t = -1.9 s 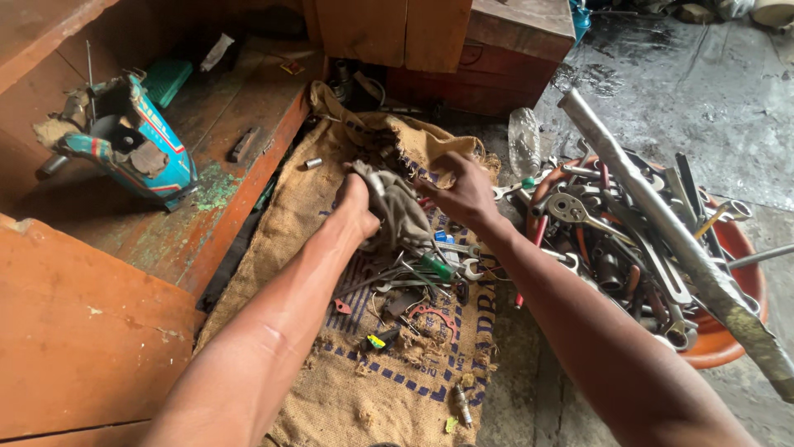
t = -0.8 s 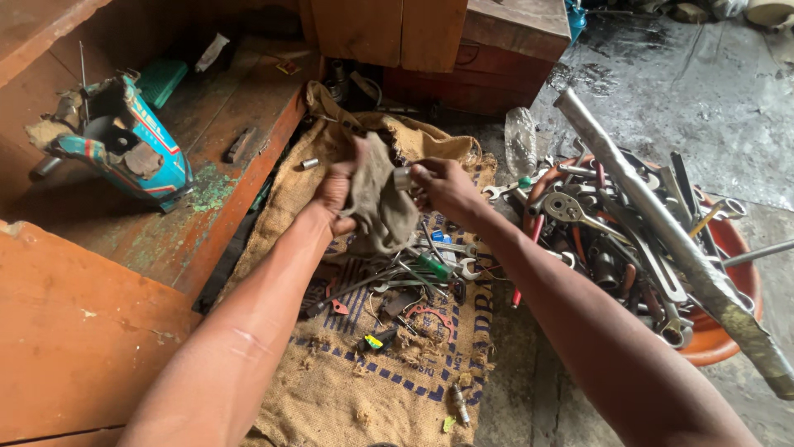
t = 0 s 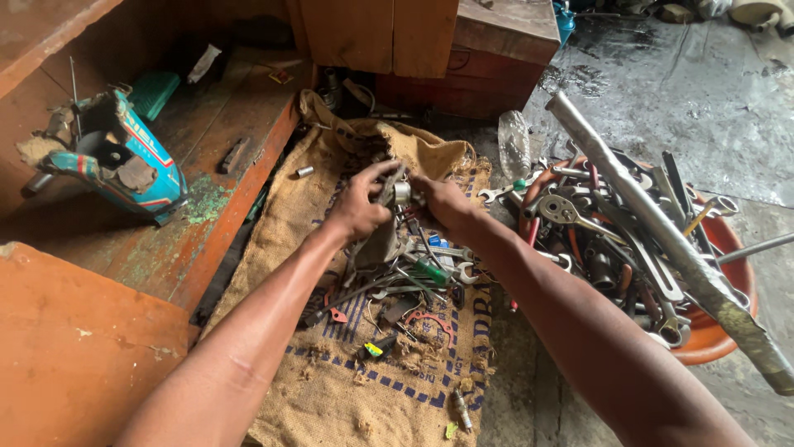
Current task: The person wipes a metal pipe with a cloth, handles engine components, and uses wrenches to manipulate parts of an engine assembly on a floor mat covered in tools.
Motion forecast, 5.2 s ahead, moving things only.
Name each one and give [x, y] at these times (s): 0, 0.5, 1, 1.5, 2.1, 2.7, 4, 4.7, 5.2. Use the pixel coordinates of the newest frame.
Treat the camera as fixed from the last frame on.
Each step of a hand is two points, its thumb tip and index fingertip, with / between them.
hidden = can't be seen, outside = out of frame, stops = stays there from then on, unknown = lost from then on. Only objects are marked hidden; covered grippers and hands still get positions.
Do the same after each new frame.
grey cloth rag: [378, 230] [389, 222] [389, 210] [379, 212] [370, 208] [398, 220] [410, 220] [377, 214] [379, 204]
short steel socket: [402, 191] [407, 176] [402, 182] [417, 178] [430, 189] [412, 187] [382, 173] hidden hidden
left hand: [378, 214]/[393, 160] [389, 186]/[404, 156] [386, 209]/[385, 179] [362, 183]/[372, 179] [355, 167]/[368, 159] [398, 175]/[411, 188] [386, 197]/[378, 157] [342, 178]/[351, 168] [358, 174]/[368, 163]
right hand: [415, 175]/[411, 195] [420, 163]/[418, 186] [407, 169]/[409, 184] [427, 181]/[418, 165] [446, 197]/[426, 175] [409, 191]/[410, 165] [414, 196]/[417, 166] [554, 214]/[554, 209] [533, 209]/[526, 202]

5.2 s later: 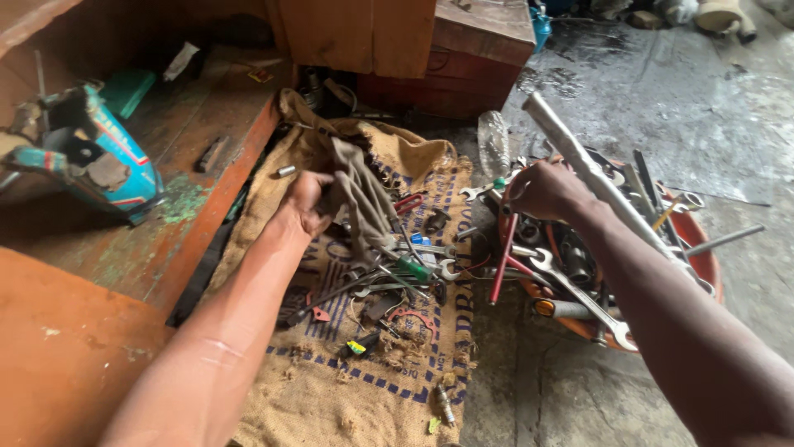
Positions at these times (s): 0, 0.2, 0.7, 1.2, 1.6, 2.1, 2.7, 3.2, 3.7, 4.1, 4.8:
grey cloth rag: [362, 201] [360, 210] [323, 224] [310, 206] [320, 207] [402, 205] [379, 233] [355, 226] [337, 221] [330, 212] [278, 191]
T-handle socket wrench: [347, 288] [347, 288] [347, 288] [361, 260] [409, 211] [384, 141] [404, 186] [408, 170] [389, 173] [389, 172] [406, 172]
left hand: [340, 172]/[350, 160] [354, 208]/[367, 204] [315, 200]/[327, 197] [279, 209]/[295, 186] [319, 185]/[328, 178] [398, 168]/[401, 166] [388, 207]/[392, 215] [358, 198]/[363, 219] [340, 219]/[338, 231] [327, 221]/[328, 212] [326, 205]/[318, 199]
right hand: [514, 204]/[507, 197] [472, 205]/[466, 201] [414, 249]/[415, 245] [408, 223]/[410, 232] [462, 157]/[453, 154] [395, 123]/[384, 125] [425, 153]/[425, 163] [476, 110]/[474, 130] [463, 106]/[460, 122] [468, 127]/[465, 140] [460, 112]/[453, 128]

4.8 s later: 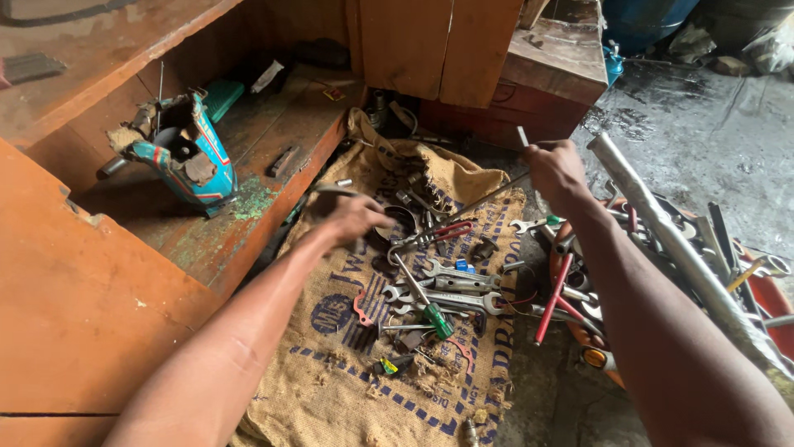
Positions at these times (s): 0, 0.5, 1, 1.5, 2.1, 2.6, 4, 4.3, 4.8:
grey cloth rag: [347, 205] [394, 262] [487, 224] [477, 206] [485, 202] [453, 214] [459, 212] [472, 218] [457, 208]
T-handle socket wrench: [478, 202] [432, 181] [406, 198] [436, 218] [440, 218] [370, 245] [433, 221] [438, 222] [431, 213]
left hand: [389, 223]/[381, 217] [422, 202]/[412, 223] [389, 219]/[388, 241] [412, 225]/[390, 250] [418, 230]/[398, 257] [402, 227]/[409, 231] [431, 224]/[412, 253] [438, 220]/[409, 249] [429, 206]/[419, 237]
right hand: [532, 150]/[521, 165] [500, 197]/[493, 202] [502, 211]/[489, 211] [472, 202]/[482, 187] [488, 202]/[496, 185] [458, 220]/[457, 205] [444, 215]/[456, 206] [463, 216]/[453, 230] [459, 203]/[474, 199]

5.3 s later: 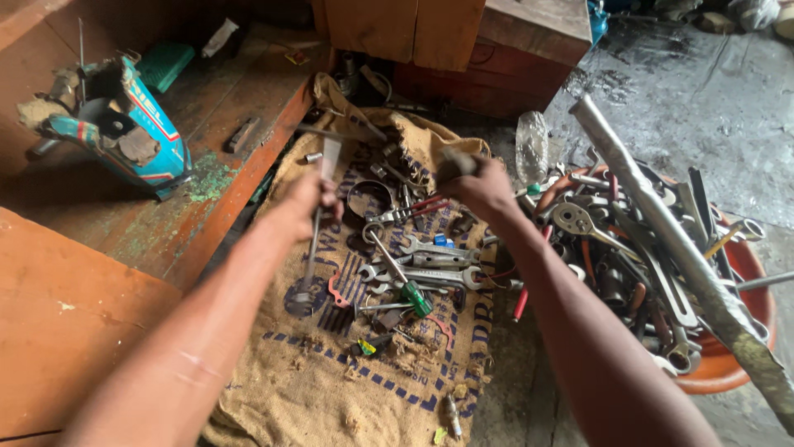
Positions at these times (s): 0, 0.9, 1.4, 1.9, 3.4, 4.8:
grey cloth rag: [454, 169] [382, 204] [387, 208] [364, 213] [348, 182] [347, 197]
T-handle socket wrench: [319, 211] [528, 180] hidden hidden hidden hidden
tubular steel box spanner: [439, 260] [439, 260] [439, 260] [439, 260] [368, 221] [369, 209]
left hand: [326, 166]/[329, 182] [381, 180]/[380, 178] [389, 180]/[390, 184] [362, 184]/[360, 185] [353, 184]/[378, 200] [341, 173]/[359, 179]
right hand: [436, 186]/[449, 165] [531, 191]/[527, 197] [643, 242]/[644, 256] [470, 239]/[459, 239] [371, 212]/[398, 193] [382, 224]/[392, 224]

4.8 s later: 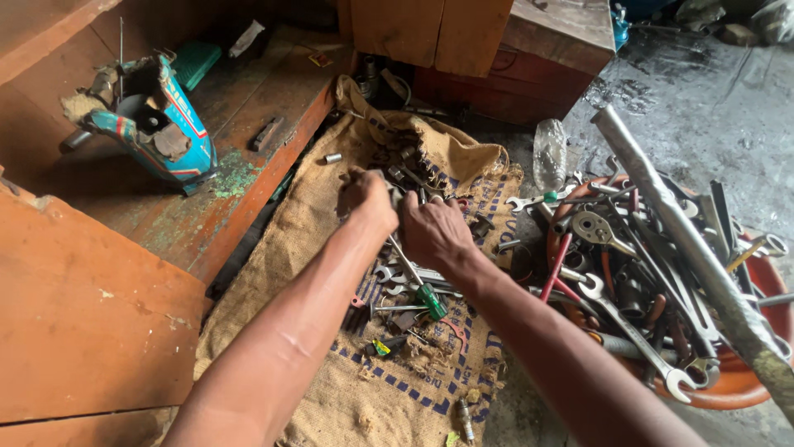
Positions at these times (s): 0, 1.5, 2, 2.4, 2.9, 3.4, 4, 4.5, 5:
grey cloth rag: [372, 192] [424, 215] [455, 207] [449, 229] [441, 222] [441, 234] [440, 240] [446, 234] [445, 230]
tubular steel box spanner: [397, 205] [402, 191] [359, 193] [400, 203] [410, 219] [424, 209] [430, 223] [433, 228] [430, 220]
left hand: [368, 168]/[385, 175] [417, 185]/[421, 203] [365, 179]/[367, 187] [393, 218]/[394, 209] [398, 232]/[410, 217] [426, 230]/[422, 217] [445, 267]/[430, 263] [453, 266]/[425, 260] [430, 255]/[420, 250]
right hand: [409, 221]/[419, 221] [412, 254]/[421, 230] [489, 185]/[480, 180] [453, 211]/[452, 187] [448, 209]/[448, 172] [439, 190]/[450, 164] [441, 190]/[436, 173] [449, 177]/[452, 160] [473, 179]/[473, 159]

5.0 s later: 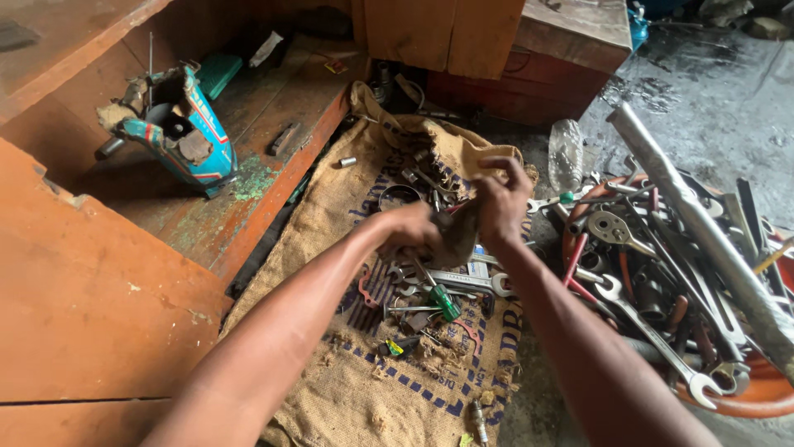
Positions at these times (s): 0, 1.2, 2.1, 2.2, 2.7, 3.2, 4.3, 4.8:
grey cloth rag: [455, 233] [448, 248] [432, 222] [430, 215] [422, 197] [378, 217] [386, 223] [369, 223]
tubular steel box spanner: [440, 223] [508, 204] hidden hidden hidden hidden hidden hidden
flat steel wrench: hidden hidden hidden hidden hidden hidden [414, 228] [399, 221]
left hand: [441, 259]/[431, 253] [455, 219]/[449, 220] [426, 160]/[401, 157] [409, 162]/[403, 175] [397, 146]/[415, 166] [359, 209]/[376, 217] [388, 195]/[398, 196] [370, 196]/[375, 198]
right hand: [483, 182]/[483, 163] [514, 210]/[507, 209] [567, 254]/[562, 254] [576, 251]/[573, 255] [510, 243]/[493, 240] [488, 259]/[482, 253] [411, 235]/[404, 240] [414, 234]/[417, 239]

